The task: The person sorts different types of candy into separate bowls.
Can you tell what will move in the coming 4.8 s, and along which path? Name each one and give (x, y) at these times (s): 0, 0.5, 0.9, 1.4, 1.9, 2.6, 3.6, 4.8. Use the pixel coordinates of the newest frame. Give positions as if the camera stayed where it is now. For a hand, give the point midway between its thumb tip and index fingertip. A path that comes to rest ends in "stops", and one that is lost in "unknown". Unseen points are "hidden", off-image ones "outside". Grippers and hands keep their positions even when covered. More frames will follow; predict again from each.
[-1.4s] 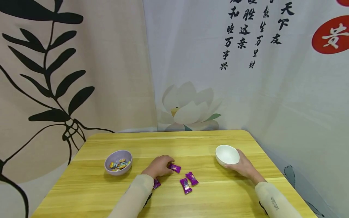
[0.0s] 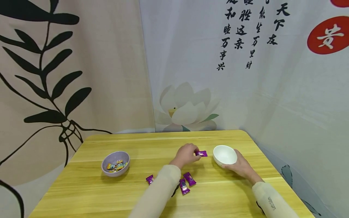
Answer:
purple wrapped candy: (201, 154) (217, 152) (224, 159) stops
purple wrapped candy: (151, 180) (151, 180) (151, 180) (151, 180) (151, 180) (153, 183) (160, 177) (200, 151)
left hand: (196, 156) (212, 155) (216, 153) (194, 153) (168, 161) (149, 179) (155, 176) (195, 152)

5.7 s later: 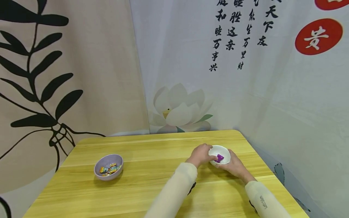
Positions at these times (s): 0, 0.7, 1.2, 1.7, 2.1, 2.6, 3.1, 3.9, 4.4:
purple wrapped candy: (178, 188) (178, 188) (178, 188) (178, 188) (177, 189) (178, 191) (178, 192) (176, 180) (185, 163)
left hand: (211, 153) (193, 157) (182, 167) (173, 182) (174, 187) (174, 190) (172, 192) (171, 181) (181, 164)

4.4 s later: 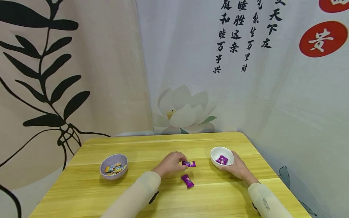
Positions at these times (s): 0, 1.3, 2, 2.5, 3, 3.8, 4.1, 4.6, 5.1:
purple wrapped candy: (189, 164) (221, 160) stops
purple wrapped candy: (188, 181) (188, 181) (188, 181) (188, 181) (188, 181) (188, 182) (188, 181) (188, 177) (201, 158)
left hand: (184, 165) (216, 153) (199, 154) (187, 163) (184, 176) (183, 181) (183, 182) (184, 178) (196, 159)

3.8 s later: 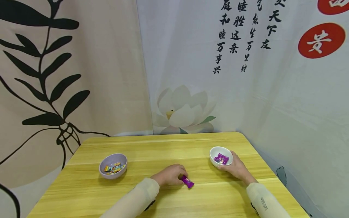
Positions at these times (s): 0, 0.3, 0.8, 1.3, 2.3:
purple wrapped candy: (187, 182) (188, 181) (188, 177) (200, 158) (224, 158)
left hand: (183, 181) (183, 181) (183, 177) (195, 159) (213, 152)

